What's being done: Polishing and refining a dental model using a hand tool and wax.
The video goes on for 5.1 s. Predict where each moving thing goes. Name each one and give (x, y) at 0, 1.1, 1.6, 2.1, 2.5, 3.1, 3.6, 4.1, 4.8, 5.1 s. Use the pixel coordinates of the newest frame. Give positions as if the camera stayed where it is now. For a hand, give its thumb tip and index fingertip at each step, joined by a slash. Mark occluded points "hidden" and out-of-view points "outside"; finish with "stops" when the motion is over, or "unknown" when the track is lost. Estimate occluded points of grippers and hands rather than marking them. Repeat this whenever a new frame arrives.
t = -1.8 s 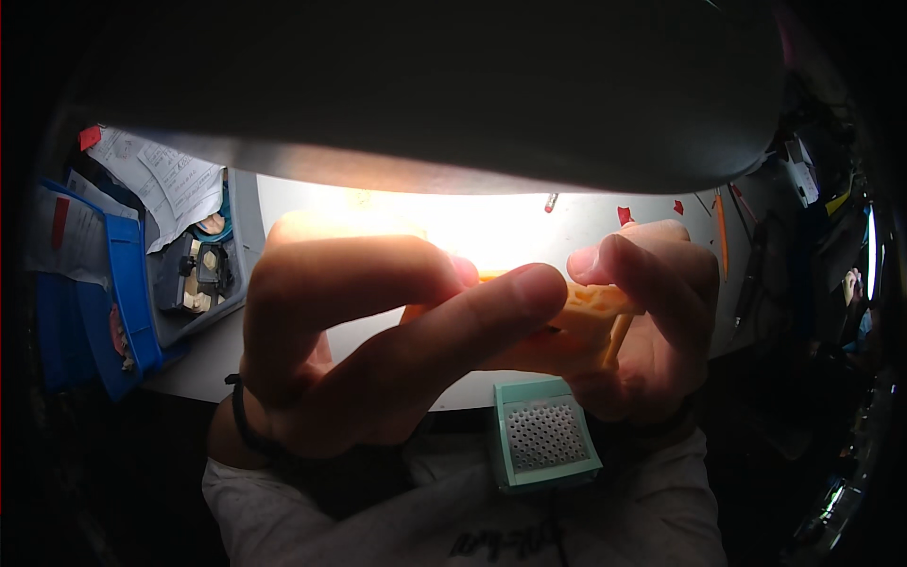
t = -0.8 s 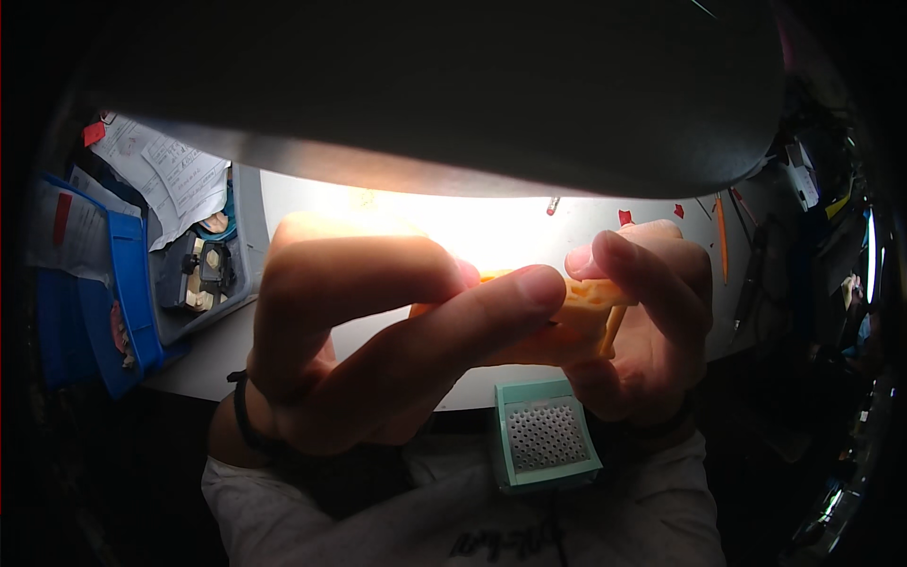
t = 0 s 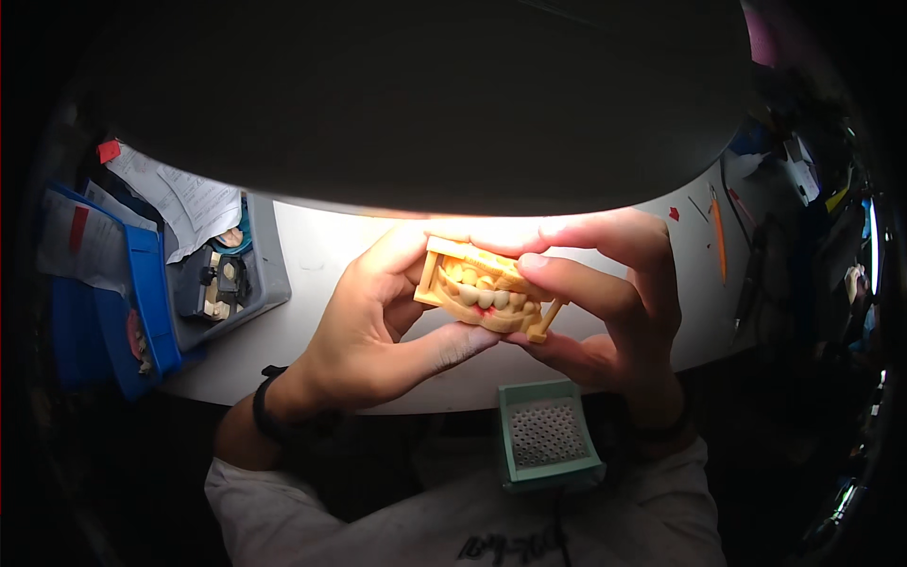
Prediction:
yellow dental model half with white crowns: (479, 312) (518, 321) (512, 315) (512, 314) (511, 313) (509, 309) (500, 297) (508, 283) (509, 297) (506, 296)
yellow perforated dental model half: (485, 266) (626, 254) (626, 254) (626, 254) (626, 254) (626, 254) (626, 254) (581, 272) (524, 274) (517, 271)
black rotary handpiece: (751, 281) (754, 273) (620, 376) (616, 385) (615, 387) (659, 355) (755, 274) (747, 280) stops
thin green-tipped grinding bur: hidden hidden (553, 335) (533, 337) (532, 337) (605, 319) hidden hidden hidden hidden
left hand: (491, 334)/(497, 230) (493, 327)/(516, 308) (487, 322)/(508, 301) (493, 318)/(511, 303) (496, 320)/(511, 304) (490, 322)/(506, 299) (494, 313)/(504, 285) (493, 297)/(501, 226) (498, 308)/(523, 241) (504, 308)/(524, 233)
right hand: (509, 324)/(528, 258) (753, 278)/(752, 280) (590, 410)/(608, 347) (568, 396)/(585, 349) (568, 394)/(584, 350) (686, 359)/(653, 331) (736, 275)/(754, 276) (603, 309)/(621, 276) (551, 322)/(563, 295) (547, 320)/(557, 287)

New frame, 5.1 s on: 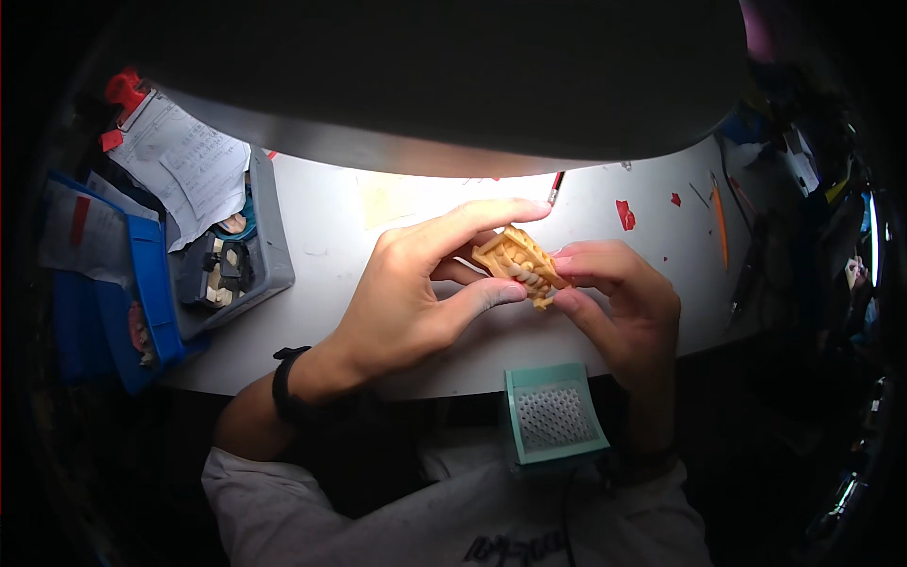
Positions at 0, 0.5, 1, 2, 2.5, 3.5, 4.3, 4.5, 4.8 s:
yellow dental model half with white crowns: (513, 278) (525, 305) (543, 318) (820, 294) hidden hidden hidden hidden hidden
yellow perforated dental model half: (524, 254) (530, 276) (541, 293) (825, 296) hidden hidden hidden hidden hidden
left hand: (512, 290)/(531, 214) (518, 326)/(521, 252) (492, 323)/(488, 250) (355, 240)/(333, 204) (273, 276)/(244, 260) (307, 320)/(303, 299) (313, 339)/(311, 325) (310, 335)/(305, 320) (244, 314)/(235, 296)
right hand: (554, 302)/(564, 269) (557, 312)/(571, 261) (569, 331)/(599, 288) (815, 286)/(826, 293) (817, 282)/(822, 276) (822, 311)/(819, 304) (820, 306)/(819, 301) (819, 305)/(820, 301) (819, 318)/(821, 314)

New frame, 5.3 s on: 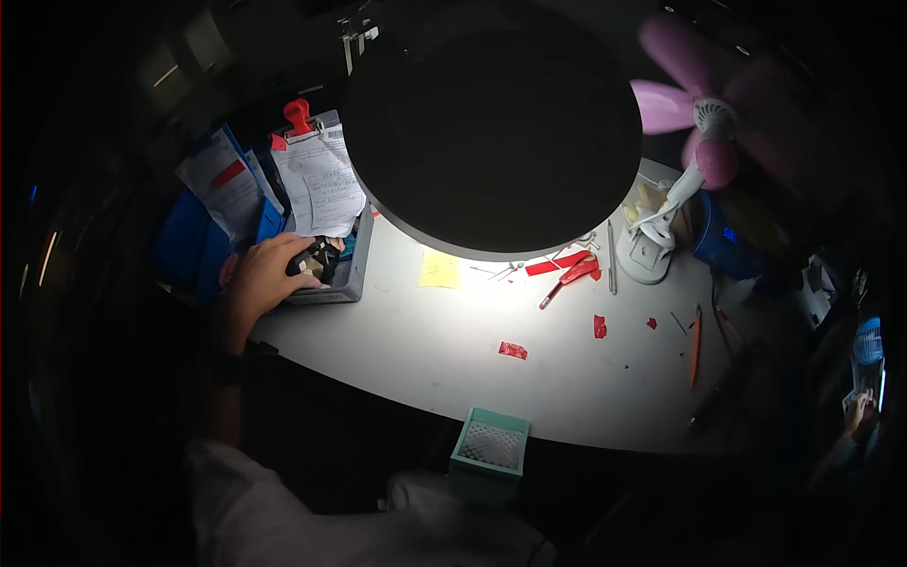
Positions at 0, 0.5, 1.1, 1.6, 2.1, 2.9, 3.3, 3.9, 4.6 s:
cream dental cast on hinged gray articulator: (312, 264) (263, 239) (532, 362) (553, 320) (568, 326) (557, 323) (568, 316) (570, 327) (549, 336)
left hand: (311, 285)/(306, 243) (263, 260)/(269, 219) (509, 403)/(533, 311) (533, 373)/(556, 301) (515, 340)/(526, 313) (513, 336)/(522, 298) (518, 331)/(525, 299) (503, 366)/(519, 301) (510, 391)/(530, 281)

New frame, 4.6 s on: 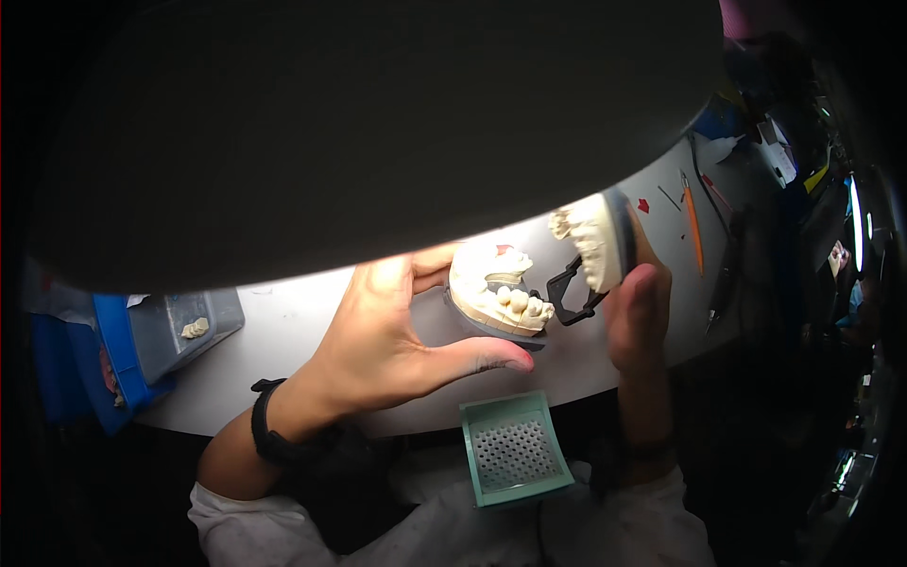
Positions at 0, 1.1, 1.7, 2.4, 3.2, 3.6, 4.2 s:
cream dental cast on hinged gray articulator: (548, 281) (536, 254) (532, 263) (529, 261) (532, 264) (569, 296) (426, 361)
left hand: (514, 379)/(489, 199) (510, 299)/(502, 186) (532, 353)/(497, 205) (528, 344)/(487, 200) (530, 357)/(500, 205) (426, 245)/(470, 203) (448, 243)/(501, 265)
right hand: (653, 275)/(595, 173) (550, 342)/(575, 168) (604, 312)/(556, 178) (596, 308)/(552, 181) (612, 308)/(572, 168) (589, 377)/(702, 205) (445, 440)/(432, 418)

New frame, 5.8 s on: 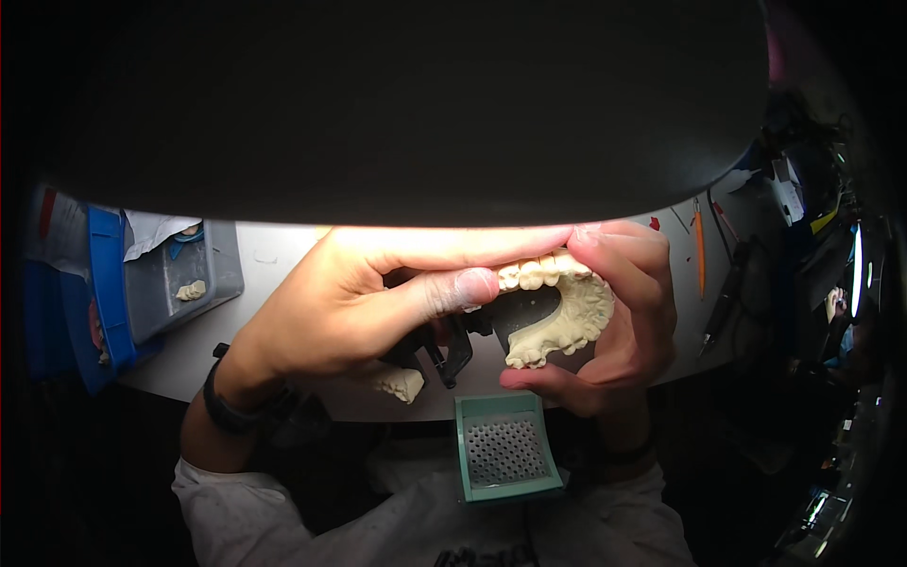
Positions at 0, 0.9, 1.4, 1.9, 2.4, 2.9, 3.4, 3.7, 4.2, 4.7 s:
black rotary handpiece: (723, 302) (723, 302) (723, 302) (723, 302) (723, 302) (723, 302) (723, 302) (724, 298) (691, 306) (595, 402)
cream dental cast on hinged gray articulator: (496, 323) (504, 289) (503, 291) (500, 310) (502, 288) (465, 290) (452, 267) (436, 283) (424, 293) (424, 293)
thin green-tipped grinding bur: (702, 353) (702, 353) (702, 353) (702, 353) (702, 353) (702, 353) (702, 353) (694, 350) (570, 386) hidden
left hand: (483, 281)/(532, 239) (477, 290)/(485, 239) (475, 274)/(491, 231) (465, 269)/(513, 236) (466, 278)/(488, 247) (458, 267)/(463, 233) (443, 256)/(448, 218) (435, 262)/(443, 225) (556, 371)/(562, 305) (549, 449)/(534, 415)
right hand: (497, 378)/(577, 239) (510, 319)/(565, 246) (504, 333)/(577, 232) (499, 372)/(588, 231) (504, 330)/(577, 243) (496, 310)/(543, 227) (488, 284)/(528, 212) (730, 275)/(739, 279) (707, 322)/(697, 261) (705, 421)/(599, 413)

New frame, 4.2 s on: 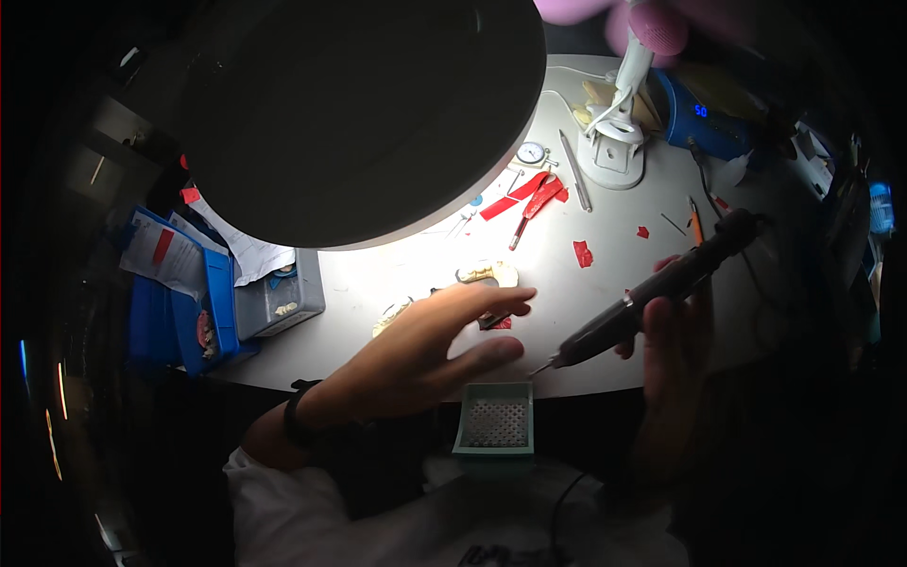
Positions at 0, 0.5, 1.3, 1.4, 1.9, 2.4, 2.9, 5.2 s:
black rotary handpiece: (652, 295) (521, 386) (520, 387) (532, 367) (635, 326) (695, 302) (695, 229) hidden
left hand: (506, 349)/(521, 304) (508, 413)/(517, 397) (493, 382)/(475, 365) (485, 365)/(459, 340) (414, 228)/(409, 220) (431, 219)/(433, 205) (396, 321)/(402, 299) (417, 305)/(394, 285)
right hand: (650, 303)/(662, 255) (596, 372)/(504, 363) (550, 362)/(530, 369) (602, 340)/(567, 350) (668, 319)/(641, 325) (665, 322)/(651, 298) (682, 235)/(672, 206) (492, 378)/(482, 349)

